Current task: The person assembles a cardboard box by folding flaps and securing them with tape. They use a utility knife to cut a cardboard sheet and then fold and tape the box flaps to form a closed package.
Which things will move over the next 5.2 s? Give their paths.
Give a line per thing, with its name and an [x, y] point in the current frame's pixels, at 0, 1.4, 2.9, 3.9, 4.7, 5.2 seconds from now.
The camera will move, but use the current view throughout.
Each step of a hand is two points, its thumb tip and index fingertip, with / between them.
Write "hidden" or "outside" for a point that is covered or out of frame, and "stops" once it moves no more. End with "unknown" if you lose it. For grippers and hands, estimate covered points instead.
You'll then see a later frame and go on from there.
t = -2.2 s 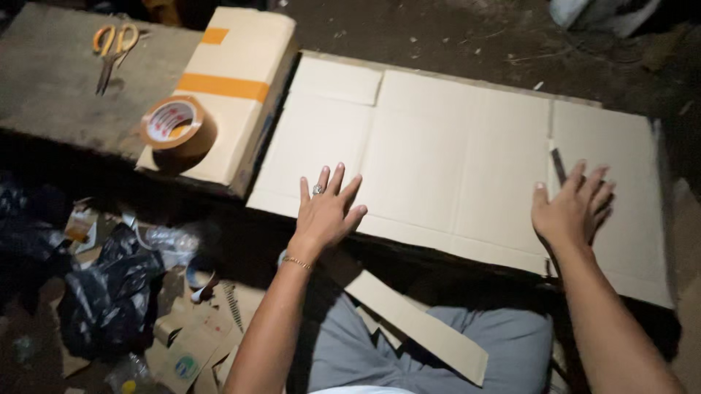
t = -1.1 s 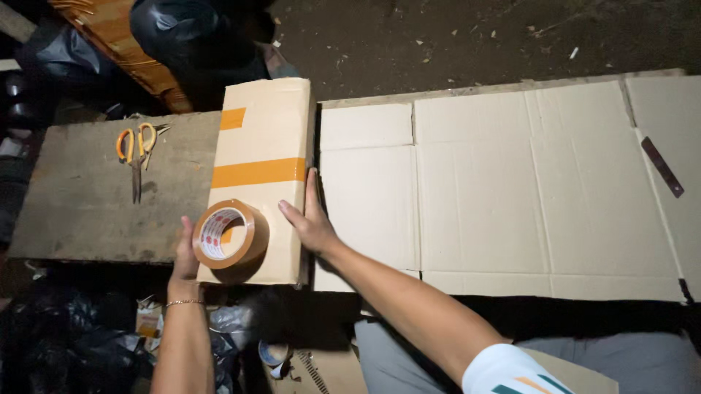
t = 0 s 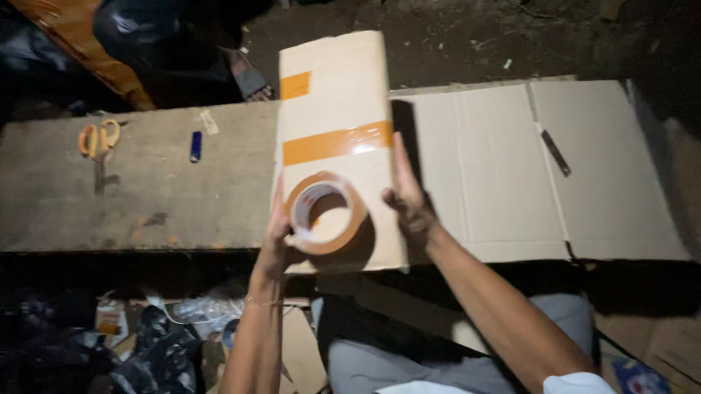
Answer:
cardboard package with orange tape strips: [338, 148] [387, 172] [391, 171] [404, 175] [410, 175] [405, 169]
roll of brown packing tape: [325, 213] [243, 210] [237, 192] stops
large creased cardboard sheet: [466, 175] [466, 175] [464, 183] [482, 187] [484, 178] [483, 180]
left hand: [290, 219]/[289, 171] [233, 219]/[227, 224] [342, 162]/[347, 136] [340, 110]/[360, 105] [335, 106]/[345, 102] [347, 206]/[360, 200]
right hand: [388, 197]/[396, 134] [383, 242]/[389, 192] [448, 192]/[449, 155] [445, 126]/[435, 103] [441, 107]/[429, 82] [453, 193]/[450, 157]

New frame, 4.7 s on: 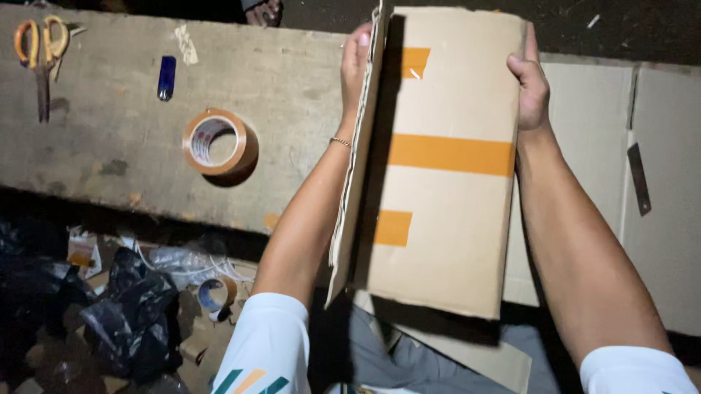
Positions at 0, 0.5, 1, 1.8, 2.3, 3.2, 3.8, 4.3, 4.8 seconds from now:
cardboard package with orange tape strips: [449, 162] [445, 149] [434, 151] [441, 159] [433, 152] [438, 157] [443, 164] stops
large creased cardboard sheet: [548, 186] [545, 187] [557, 198] [589, 223] [582, 217] [593, 217] [597, 219] [577, 211] [574, 211]
left hand: [364, 37]/[379, 30] [358, 181]/[374, 172] [324, 175]/[354, 154] [364, 237]/[356, 226] [358, 237]/[350, 228] [367, 248]/[366, 239] [371, 251]/[347, 229] [365, 244]/[337, 218] [363, 244]/[330, 221]
right hand: [515, 66]/[508, 22] [503, 201]/[509, 146] [481, 190]/[500, 146] [444, 303]/[463, 268] unknown

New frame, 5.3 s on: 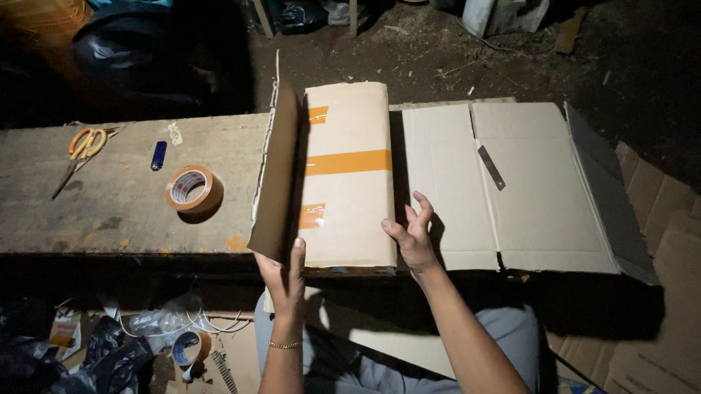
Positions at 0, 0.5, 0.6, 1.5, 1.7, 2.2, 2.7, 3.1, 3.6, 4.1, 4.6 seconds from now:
left hand: [299, 240]/[271, 223] [299, 241]/[281, 223] [299, 244]/[294, 231] [285, 233]/[289, 224] [282, 240]/[291, 230] [284, 256]/[285, 234] [283, 240]/[295, 230] [280, 239]/[299, 231] [250, 226]/[285, 209] [296, 184]/[304, 169] [303, 195]/[313, 181]
right hand: [386, 223]/[410, 192] [386, 222]/[398, 197] [386, 224]/[398, 198] [374, 222]/[399, 190] [386, 219]/[398, 200] [380, 225]/[399, 201] [379, 225]/[395, 198] [381, 226]/[399, 201] [361, 202]/[394, 167] [299, 222]/[296, 196] [303, 193]/[302, 172]

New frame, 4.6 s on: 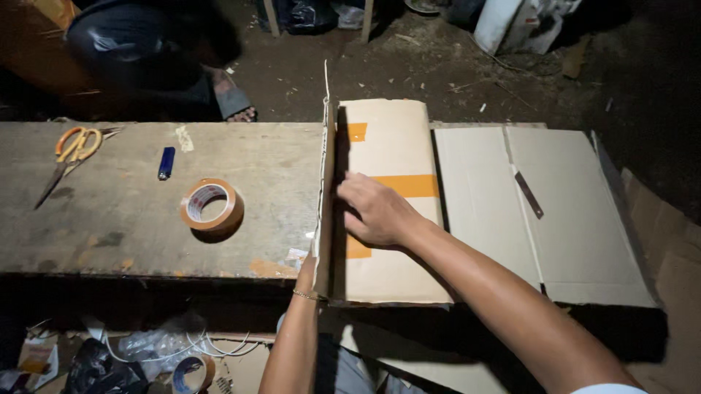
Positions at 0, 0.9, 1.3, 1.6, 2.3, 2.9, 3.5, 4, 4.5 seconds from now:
cardboard package with orange tape strips: [389, 198] [388, 198] [400, 199] [411, 201] [478, 214] [456, 209] [390, 203] stops
left hand: [330, 213]/[338, 199] [322, 213]/[334, 199] [323, 211]/[337, 199] [324, 214]/[339, 202] [314, 206]/[333, 196] [299, 204]/[329, 183] [319, 214]/[335, 204] [323, 204]/[331, 211] [333, 215]/[332, 213]
right hand: [344, 217]/[341, 194] [336, 239]/[338, 215] [355, 245]/[351, 221] [361, 245]/[363, 219] [453, 219]/[465, 181] [483, 228]/[499, 188] [414, 218]/[428, 178] [452, 206]/[431, 188] [440, 207]/[429, 189]

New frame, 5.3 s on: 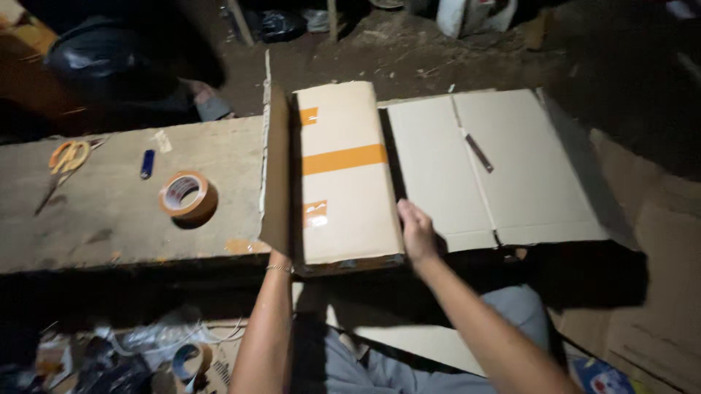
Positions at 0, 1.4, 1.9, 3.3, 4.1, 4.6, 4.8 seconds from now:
left hand: [309, 200]/[300, 186] [292, 197]/[293, 186] [294, 197]/[296, 185] [291, 192]/[292, 195] stops
right hand: [401, 201]/[393, 198] [391, 192]/[390, 182] [392, 193]/[390, 182] [401, 183]/[395, 186] [413, 180]/[410, 192] [408, 183]/[403, 201] [404, 180]/[399, 196]

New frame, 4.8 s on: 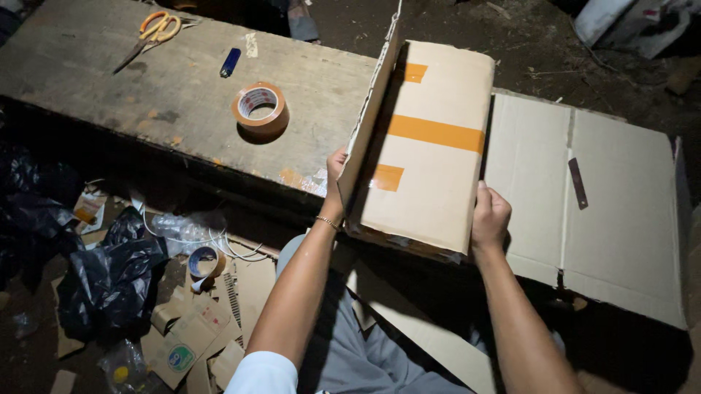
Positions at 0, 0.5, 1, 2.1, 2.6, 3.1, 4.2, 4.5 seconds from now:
left hand: [363, 147]/[368, 155] [360, 146]/[367, 151] [342, 158]/[335, 141] [426, 253]/[391, 194] [429, 252]/[391, 198] [426, 250]/[390, 199] [429, 250]/[378, 196] [427, 250]/[379, 204]
right hand: [481, 181]/[467, 195] [416, 176]/[433, 142] [413, 175]/[434, 142] [413, 176]/[448, 141] [415, 175]/[463, 139] [415, 174]/[456, 139] [419, 172]/[476, 146] [420, 172]/[479, 145]

